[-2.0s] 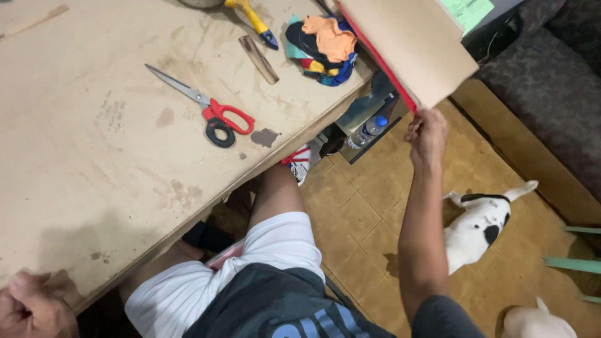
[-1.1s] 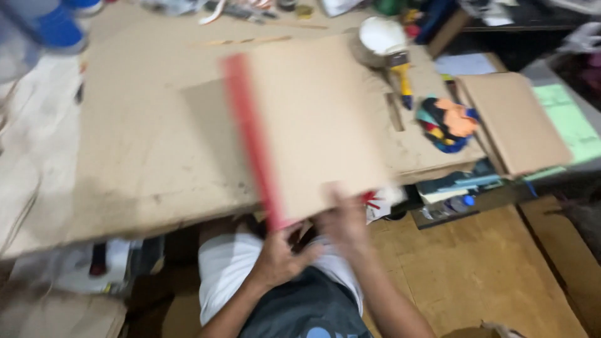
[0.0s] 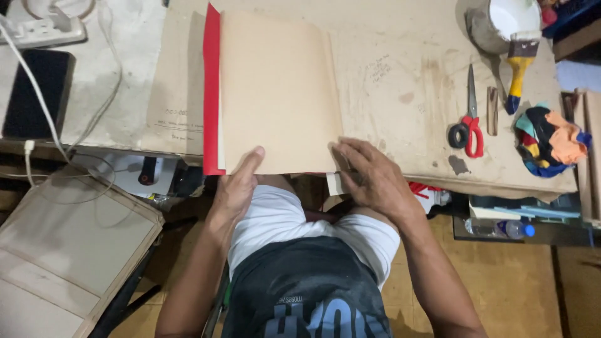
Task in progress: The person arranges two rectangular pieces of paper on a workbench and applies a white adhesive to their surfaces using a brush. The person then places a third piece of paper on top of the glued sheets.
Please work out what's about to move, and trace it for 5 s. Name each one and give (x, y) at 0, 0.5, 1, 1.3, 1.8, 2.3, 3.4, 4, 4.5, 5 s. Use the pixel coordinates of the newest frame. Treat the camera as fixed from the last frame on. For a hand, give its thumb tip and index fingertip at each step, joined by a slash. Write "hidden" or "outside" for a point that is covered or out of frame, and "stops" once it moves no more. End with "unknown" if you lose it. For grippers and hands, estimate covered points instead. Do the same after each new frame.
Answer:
red and tan cover sheet: (272, 94) (283, 95) (365, 98) (353, 99) (354, 103) (349, 115) (306, 130) (308, 91) (313, 96) (313, 96)
rectangular paper board: hidden (226, 110) (281, 100) (280, 96) (281, 99) (289, 83) (507, 120) (390, 130) (389, 121) (389, 121)
narrow paper board strip: (335, 184) (333, 178) (345, 177) (341, 178) hidden hidden hidden hidden (433, 108) (424, 94)
left hand: (258, 159)/(251, 151) (274, 177)/(261, 153) (245, 154)/(252, 156) (240, 167)/(245, 160) (267, 179)/(257, 151) (238, 113)/(246, 124) (366, 181)/(364, 131) (301, 148)/(327, 130) (327, 190)/(334, 172) (377, 203)/(371, 176)
right hand: (343, 176)/(334, 148) (350, 166)/(349, 142) (444, 147)/(397, 166) (332, 195)/(349, 162) (333, 170)/(330, 153) (358, 128)/(353, 117) (493, 203)/(486, 197) (400, 194)/(390, 194) (449, 197)/(440, 197) (470, 131)/(459, 136)

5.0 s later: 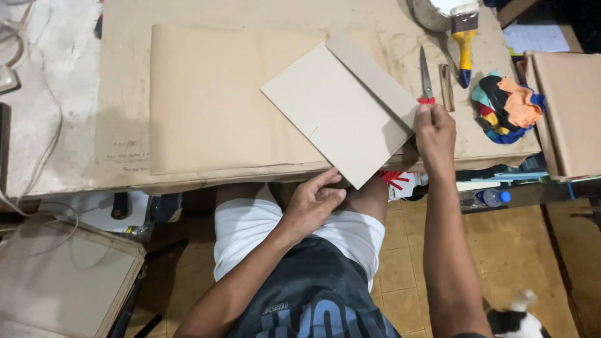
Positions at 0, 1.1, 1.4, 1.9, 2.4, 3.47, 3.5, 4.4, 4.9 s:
rectangular paper board: (340, 113) (340, 113) (340, 113) (340, 113) (340, 113) (316, 96) (315, 95) (323, 92) (324, 93)
rectangular paper board: hidden (325, 122) (279, 99) (209, 99) (220, 97) (215, 95) (215, 95) (219, 96) (221, 97)
narrow paper board strip: (374, 80) (469, 88) (481, 88) (377, 87) (340, 91) (195, 113) (195, 113) (198, 113) (200, 115)
left hand: (343, 195)/(334, 169) (350, 184)/(355, 184) (239, 164)/(245, 165) (174, 154)/(154, 130) (183, 154)/(165, 130) (203, 149)/(154, 116) (204, 149)/(154, 117) (205, 150)/(159, 114) (208, 148)/(160, 115)
right hand: (423, 108)/(415, 115) (490, 140)/(501, 143) (494, 146)/(498, 144) (405, 127)/(407, 130) (381, 142)/(386, 144) (338, 127)/(382, 84) (339, 126)/(383, 83) (351, 121)/(376, 105) (352, 123)/(376, 107)

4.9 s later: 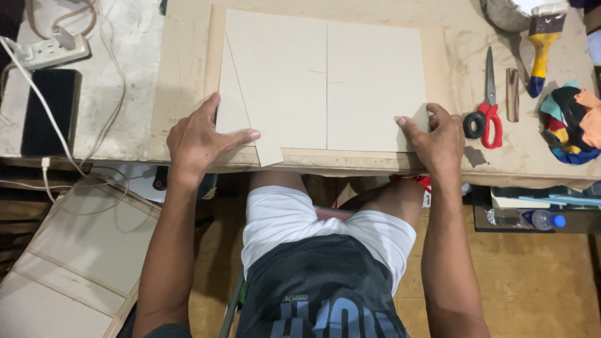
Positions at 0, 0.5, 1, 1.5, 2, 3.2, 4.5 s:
rectangular paper board: (377, 87) (376, 90) (385, 92) (395, 90) (394, 85) stops
rectangular paper board: (276, 82) (278, 83) (290, 81) stops
narrow paper board strip: (254, 99) (259, 101) (280, 98) (291, 99) (277, 96) stops
left hand: (258, 133)/(214, 94) (238, 114)/(216, 99) (232, 110)/(229, 100) (233, 117)/(236, 102) (229, 115)/(232, 100) (233, 104)/(237, 114) (240, 105)/(246, 104)
right hand: (402, 122)/(430, 108) (428, 122)/(427, 119) (440, 126)/(442, 120) (448, 130)/(451, 123) (479, 123)/(478, 117) (446, 111)/(453, 103) (450, 113)/(450, 108)

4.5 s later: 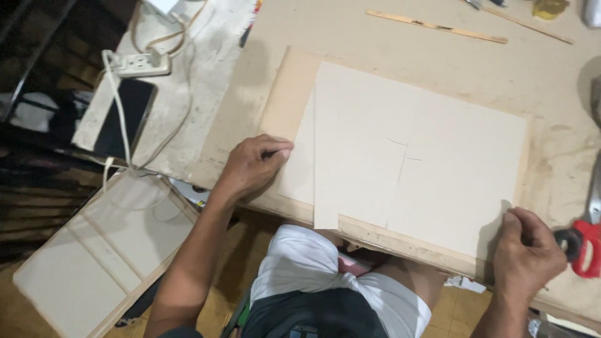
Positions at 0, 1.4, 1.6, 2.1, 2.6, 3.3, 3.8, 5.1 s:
rectangular paper board: (349, 143) (349, 143) (349, 143) (349, 143) (349, 143) (349, 143) (349, 143) (333, 138)
narrow paper board strip: (327, 155) (327, 155) (327, 155) (327, 155) (327, 155) (327, 155) (327, 155) (308, 141)
red-handled scissors: (592, 223) (587, 221) (598, 220) outside outside stops
left hand: (287, 152)/(293, 149) (276, 134)/(255, 96) (279, 138)/(261, 93) (279, 126)/(259, 88) (288, 143)/(289, 137) (286, 143)/(284, 135) (280, 141)/(285, 135) (391, 183)/(393, 142)
right hand: (514, 214)/(516, 208) (567, 232)/(565, 229) (553, 225)/(562, 220) (567, 249)/(577, 235) (495, 220)/(502, 209) (504, 220)/(512, 211) (506, 217)/(511, 212) (500, 218)/(506, 209)

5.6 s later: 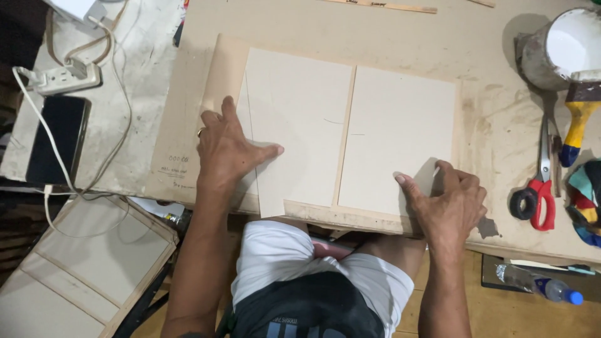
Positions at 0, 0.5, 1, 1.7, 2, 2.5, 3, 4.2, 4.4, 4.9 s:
left hand: (278, 151)/(227, 99) (276, 144)/(234, 97) (275, 140)/(236, 94) (277, 140)/(235, 96) (276, 139)/(235, 96) (279, 138)/(241, 109) (279, 140)/(237, 113) (253, 129)/(229, 113) (257, 130)/(234, 113) (262, 131)/(236, 117)
right hand: (398, 180)/(441, 166) (396, 181)/(436, 169) (396, 181)/(436, 169) (396, 181)/(437, 169) (397, 182)/(436, 169) (452, 181)/(451, 170) (447, 179)/(463, 165) (462, 185)/(457, 168) (459, 183)/(454, 171) (461, 184)/(458, 168)

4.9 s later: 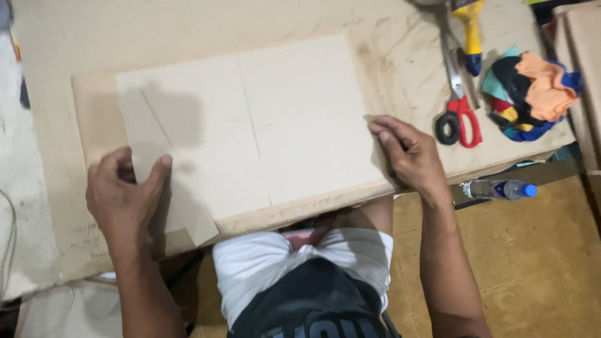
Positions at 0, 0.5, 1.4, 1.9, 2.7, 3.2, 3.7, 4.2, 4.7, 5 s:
narrow paper board strip: (169, 169) (169, 169) (169, 169) (169, 169) (169, 169) (169, 172) (169, 175) (61, 189) (62, 183) (62, 183)
yellow-handled paintbrush: (470, 21) (470, 21) (470, 21) (470, 21) (470, 21) (470, 21) (466, 16) outside outside outside
left hand: (165, 161)/(133, 156) (164, 160)/(135, 153) (128, 162)/(137, 161) (125, 157)/(139, 149) (133, 164)/(137, 144) (205, 180)/(178, 161) (157, 193)/(150, 182) (67, 217)/(64, 213) (269, 232)/(253, 203) (284, 227)/(279, 195)
right hand: (381, 135)/(374, 120) (382, 135)/(375, 120) (375, 128)/(368, 121) (388, 127)/(387, 115) (381, 128)/(384, 116) (412, 123)/(411, 114) (484, 10)/(461, 17) outside outside outside

